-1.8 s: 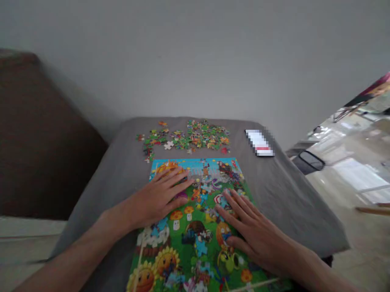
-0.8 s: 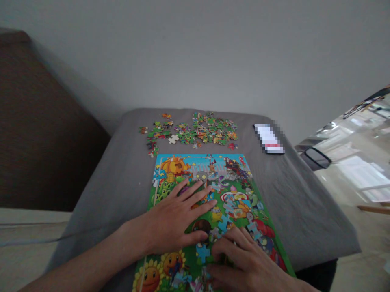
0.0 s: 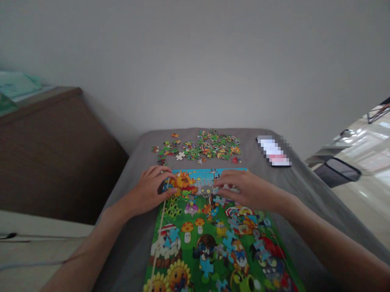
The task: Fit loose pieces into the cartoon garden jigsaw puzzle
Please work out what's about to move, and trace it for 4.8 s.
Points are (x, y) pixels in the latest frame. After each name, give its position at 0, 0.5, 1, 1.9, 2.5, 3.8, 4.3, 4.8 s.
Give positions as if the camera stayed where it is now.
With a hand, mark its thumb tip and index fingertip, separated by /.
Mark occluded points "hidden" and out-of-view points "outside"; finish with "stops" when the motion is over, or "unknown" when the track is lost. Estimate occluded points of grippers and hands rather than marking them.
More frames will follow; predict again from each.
blue jigsaw piece with orange markings: (216, 191) (220, 200) (219, 198) (222, 184) (206, 190) (194, 188) (198, 189) (209, 206)
left hand: (178, 190)/(176, 180) (178, 189)/(180, 176) (189, 185)/(195, 180) (187, 188)/(196, 182) (184, 183)/(192, 179) (181, 180)/(191, 177) (187, 183)/(194, 178) (195, 190)/(199, 186)
right hand: (218, 192)/(212, 192) (224, 204)/(215, 193) (224, 205)/(218, 196) (219, 189)/(223, 179) (206, 188)/(208, 190) (197, 195)/(194, 189) (200, 194)/(197, 189) (215, 216)/(205, 203)

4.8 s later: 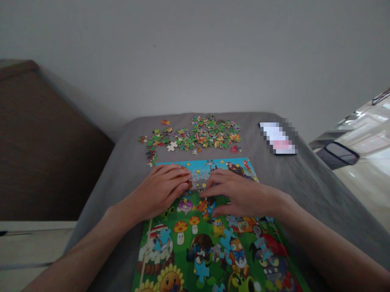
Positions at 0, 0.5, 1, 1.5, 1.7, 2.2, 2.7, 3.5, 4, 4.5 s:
blue jigsaw piece with orange markings: (204, 204) (203, 203) (202, 181) (164, 176) (159, 177) (161, 178) (161, 179) (158, 182) stops
left hand: (188, 186)/(194, 180) (179, 180)/(188, 171) (165, 171)/(171, 157) (165, 188)/(167, 161) (165, 188)/(164, 157) (164, 189)/(164, 153) (164, 187)/(164, 154) (165, 188)/(164, 155) (164, 185)/(164, 154) (164, 180)/(164, 154)
right hand: (211, 215)/(200, 200) (208, 203)/(206, 203) (207, 183)/(201, 183) (166, 172)/(163, 176) (162, 176)/(157, 181) (164, 176)/(166, 178) (165, 177)/(168, 178) (187, 207)/(181, 197) (212, 219)/(202, 212) (215, 211)/(208, 200)

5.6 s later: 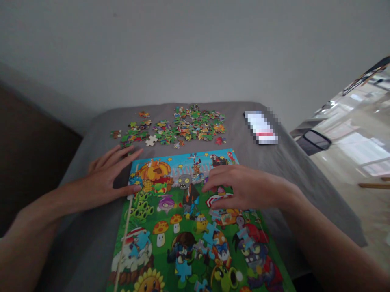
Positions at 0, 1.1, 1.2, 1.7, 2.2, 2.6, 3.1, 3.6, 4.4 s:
blue and gray jigsaw piece: (210, 188) (196, 167) (195, 167) (193, 166) (193, 165) (193, 165) stops
left hand: (140, 182)/(139, 152) (170, 194)/(180, 173) (174, 197)/(183, 175) (172, 194)/(181, 175) (172, 194)/(181, 177) (172, 195)/(181, 176) (171, 193)/(181, 175) (169, 192)/(180, 174) (166, 190)/(176, 173)
right hand: (210, 209)/(203, 199) (202, 168)/(194, 168) (199, 169)/(193, 167) (200, 174)/(190, 165) (211, 175)/(194, 175) (199, 181)/(194, 172) (202, 174)/(199, 170) (204, 171)/(200, 168) (223, 145)/(215, 146)

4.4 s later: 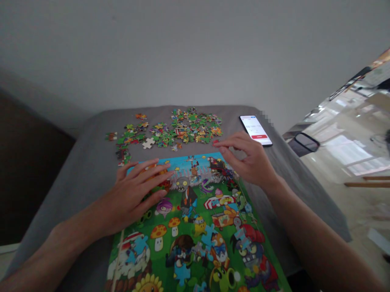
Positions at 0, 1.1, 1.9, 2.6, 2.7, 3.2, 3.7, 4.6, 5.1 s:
sky-blue edge jigsaw piece: (218, 147) (184, 160) (177, 166) (132, 168) (131, 171) hidden hidden hidden hidden
left hand: (163, 193)/(173, 175) (156, 185)/(166, 169) (129, 163)/(139, 151) (132, 169)/(142, 154) (143, 182)/(144, 154) (144, 184)/(149, 163) (143, 203)/(145, 185) (144, 200)/(142, 180) (135, 189)/(137, 186)
right hand: (220, 148)/(212, 148) (185, 162)/(178, 159) (176, 169)/(176, 167) (140, 167)/(134, 172) (140, 163)/(134, 169) (203, 160)/(199, 160) (208, 163)/(202, 165) (208, 163)/(202, 165) (215, 155)/(208, 156)

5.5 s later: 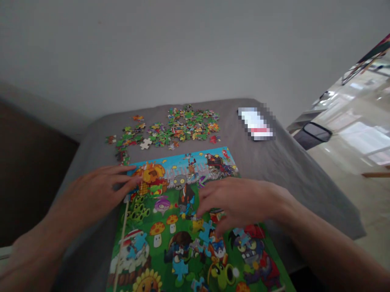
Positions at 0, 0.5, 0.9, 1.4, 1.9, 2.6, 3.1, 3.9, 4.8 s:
light blue patterned jigsaw piece: (205, 234) (203, 229) (190, 196) (189, 197) (188, 170) (193, 159) (191, 161) (188, 161) (188, 161)
light blue jigsaw piece: (208, 226) (205, 222) (193, 207) (190, 207) (181, 206) stops
left hand: (137, 181)/(139, 181) (150, 182)/(153, 172) (157, 190)/(164, 180) (156, 190)/(166, 180) (158, 195)/(169, 186) (192, 208)/(198, 185) (186, 202)/(194, 183) (156, 184)/(166, 175) (175, 209)/(190, 199)
right hand: (215, 235)/(199, 220) (206, 237)/(193, 226) (195, 197)/(182, 202) (193, 212)/(186, 203) (192, 173)/(184, 169) (197, 159)/(193, 157) (197, 164)/(192, 164) (181, 217)/(179, 210) (203, 261)/(193, 254)

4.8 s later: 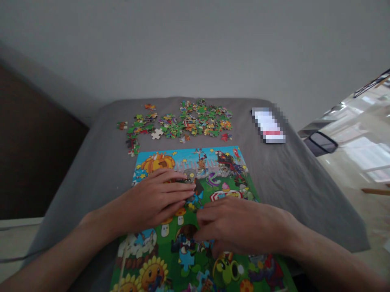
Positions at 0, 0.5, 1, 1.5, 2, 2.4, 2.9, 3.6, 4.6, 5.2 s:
gray patterned jigsaw piece: (202, 245) (232, 154) (222, 161) (221, 155) (217, 155) stops
blue and gray jigsaw piece: (246, 231) (246, 231) (246, 231) (246, 231) (246, 231) (246, 231) (246, 231) (246, 231) (239, 220) (225, 184)
left hand: (185, 201)/(200, 193) (171, 190)/(189, 185) (172, 191)/(189, 187) stops
right hand: (210, 255)/(200, 247) (234, 153)/(220, 149) (226, 162)/(215, 165) (224, 158)/(214, 153) (218, 156)/(210, 153) (218, 155)/(209, 152) (217, 156)/(210, 150) (218, 157)/(209, 145) (242, 233)/(234, 223) (224, 193)/(219, 185)

